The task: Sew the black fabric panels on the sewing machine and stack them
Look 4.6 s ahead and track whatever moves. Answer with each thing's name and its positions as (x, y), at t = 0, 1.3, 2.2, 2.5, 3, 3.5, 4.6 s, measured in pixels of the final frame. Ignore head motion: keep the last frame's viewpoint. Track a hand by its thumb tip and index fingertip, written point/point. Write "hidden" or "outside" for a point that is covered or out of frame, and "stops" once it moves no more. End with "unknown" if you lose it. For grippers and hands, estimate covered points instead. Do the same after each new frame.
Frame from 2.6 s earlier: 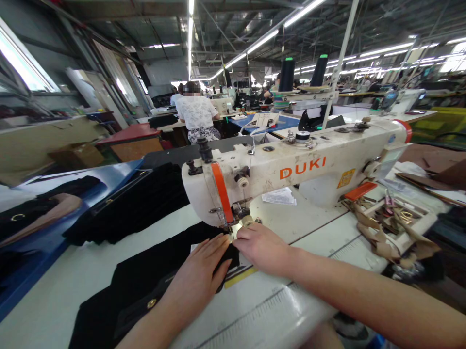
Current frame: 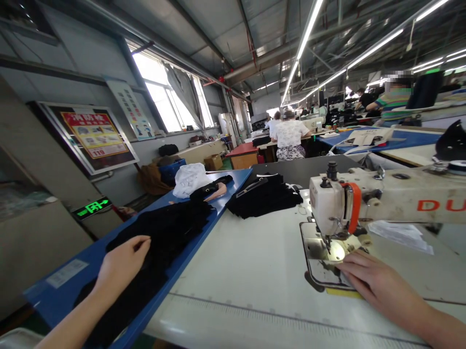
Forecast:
black fabric panel: (142, 252) (263, 256) (269, 246) (274, 243) (274, 244) (275, 247) (274, 249)
white label: hidden hidden hidden hidden (397, 222) (345, 270) (322, 249)
left hand: (147, 238)/(150, 241) (300, 277)/(303, 256) (315, 268)/(324, 255) (313, 267)/(325, 252) (312, 274)/(317, 254) (339, 286)/(350, 271) (319, 252)/(326, 258)
right hand: (345, 271)/(334, 272) (321, 278)/(314, 245) (416, 236)/(412, 239) (417, 236)/(414, 241) (420, 232)/(418, 236) (345, 279)/(350, 288) (336, 285)/(327, 279)

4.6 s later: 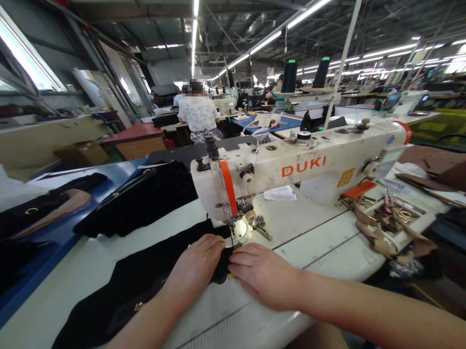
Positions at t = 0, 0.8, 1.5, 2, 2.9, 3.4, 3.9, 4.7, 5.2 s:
black fabric panel: (146, 286) (149, 283) (154, 280) (158, 272) (148, 280) (104, 319) (134, 191) (132, 199) (132, 199)
white label: (224, 242) (225, 243) (227, 238) (229, 234) (222, 234) (176, 277) (149, 167) (150, 172) (150, 172)
left hand: (220, 249)/(229, 250) (223, 254)/(229, 246) (228, 256)/(234, 240) (229, 251)/(235, 237) (220, 254)/(227, 238) (91, 336)/(114, 303) (136, 206)/(131, 194) outside outside
right hand: (234, 279)/(228, 275) (236, 250)/(237, 250) (239, 244)/(241, 246) (239, 241)/(241, 243) (244, 243)/(243, 247) (241, 251)/(240, 257) (242, 251)/(237, 259) (243, 259)/(235, 264) (243, 259)/(236, 264)

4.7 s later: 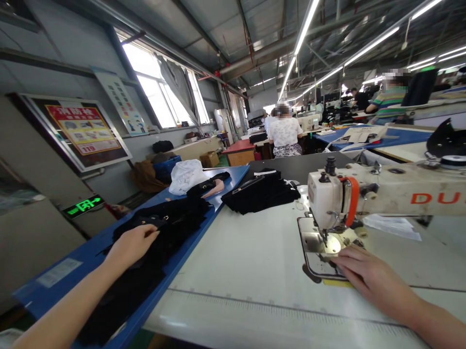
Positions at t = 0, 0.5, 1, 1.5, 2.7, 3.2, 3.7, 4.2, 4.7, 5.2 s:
black fabric panel: (142, 247) (140, 244) (147, 236) (243, 272) (279, 250) (275, 255) (265, 253) (267, 251) stops
white label: hidden hidden hidden hidden (397, 216) (326, 256) (310, 240) (319, 244) stops
left hand: (156, 228)/(157, 235) (161, 230)/(161, 229) (155, 205)/(156, 209) (298, 274)/(298, 283) (321, 270)/(323, 244) (321, 259)/(326, 254) (309, 241)/(312, 244) (316, 247)/(322, 251) (317, 248)/(323, 253) (321, 260)/(324, 250)
right hand: (341, 264)/(330, 265) (341, 264)/(331, 266) (340, 263)/(330, 266) (340, 260)/(337, 268) (413, 230)/(411, 236) (334, 266)/(331, 264) (326, 284)/(317, 265) (328, 282)/(321, 271) (330, 281)/(323, 271) (329, 257)/(328, 256)

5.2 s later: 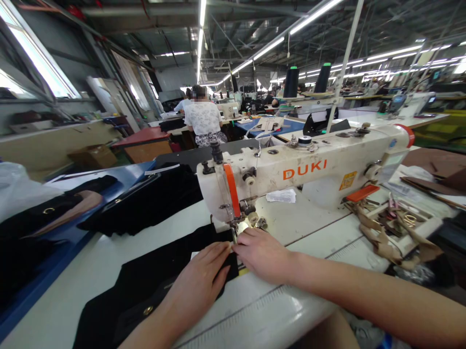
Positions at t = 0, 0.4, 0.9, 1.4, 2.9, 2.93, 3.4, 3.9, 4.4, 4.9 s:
black fabric panel: (157, 288) (165, 274) (170, 267) (171, 265) (145, 193) (141, 193) (136, 200) stops
white label: (227, 247) (231, 235) (232, 234) (232, 232) (162, 160) (163, 162) hidden hidden hidden hidden
left hand: (227, 265)/(233, 249) (233, 252)/(238, 238) (234, 250)/(239, 236) (234, 247)/(239, 233) (143, 213)/(139, 199) (143, 213)/(139, 199) outside unknown
right hand: (237, 255)/(237, 254) (242, 242)/(243, 244) (241, 244)/(244, 245) (241, 244)/(244, 245) (243, 253)/(241, 262) (244, 254)/(241, 262) (244, 266)/(237, 267) stops

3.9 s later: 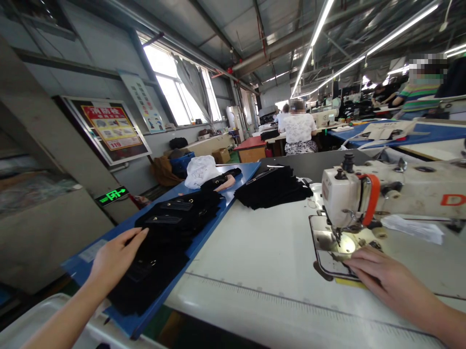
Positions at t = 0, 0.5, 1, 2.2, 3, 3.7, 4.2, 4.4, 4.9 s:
black fabric panel: (142, 271) (155, 264) (156, 265) (277, 252) (285, 235) (286, 232) (287, 233) (288, 233) (288, 241)
white label: hidden hidden hidden hidden hidden hidden (409, 218) (411, 218) (343, 251)
left hand: (148, 228)/(146, 233) (190, 264)/(189, 265) (183, 277)/(186, 263) (317, 270)/(318, 260) (325, 254)/(323, 234) (325, 253)/(323, 233) (326, 254)/(323, 234) (326, 251)/(323, 233) (340, 260)/(348, 252)
right hand: (352, 268)/(342, 266) (353, 269)/(342, 266) (353, 270)/(344, 268) (357, 252)/(349, 255) (429, 233)/(429, 241) (431, 231)/(428, 237) (435, 229)/(429, 230) (438, 226)/(429, 228) (343, 256)/(347, 265)

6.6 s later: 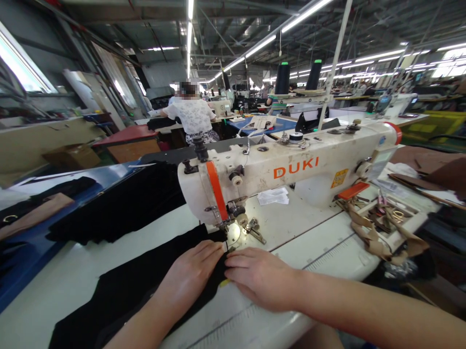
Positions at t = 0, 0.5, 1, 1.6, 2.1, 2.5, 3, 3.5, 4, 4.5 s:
black fabric panel: (142, 288) (137, 291) (144, 285) (147, 278) (147, 273) (113, 322) (28, 283) (104, 200) (111, 207) (111, 207)
white label: (222, 246) (221, 247) (224, 240) (224, 236) (224, 232) (201, 215) (167, 190) (128, 161) hidden hidden
left hand: (214, 258)/(227, 253) (216, 271)/(227, 249) (221, 262)/(231, 243) (222, 258)/(232, 238) (220, 250)/(227, 233) (200, 290)/(207, 256) (21, 279)/(48, 257) (112, 217)/(109, 202) unknown
right hand: (232, 283)/(225, 281) (230, 252)/(230, 253) (232, 249)/(234, 251) (233, 248)/(235, 250) (234, 246)/(236, 249) (234, 254)/(233, 259) (234, 259)/(232, 266) (235, 259)/(231, 269) (234, 268)/(227, 273) (235, 264)/(231, 272)

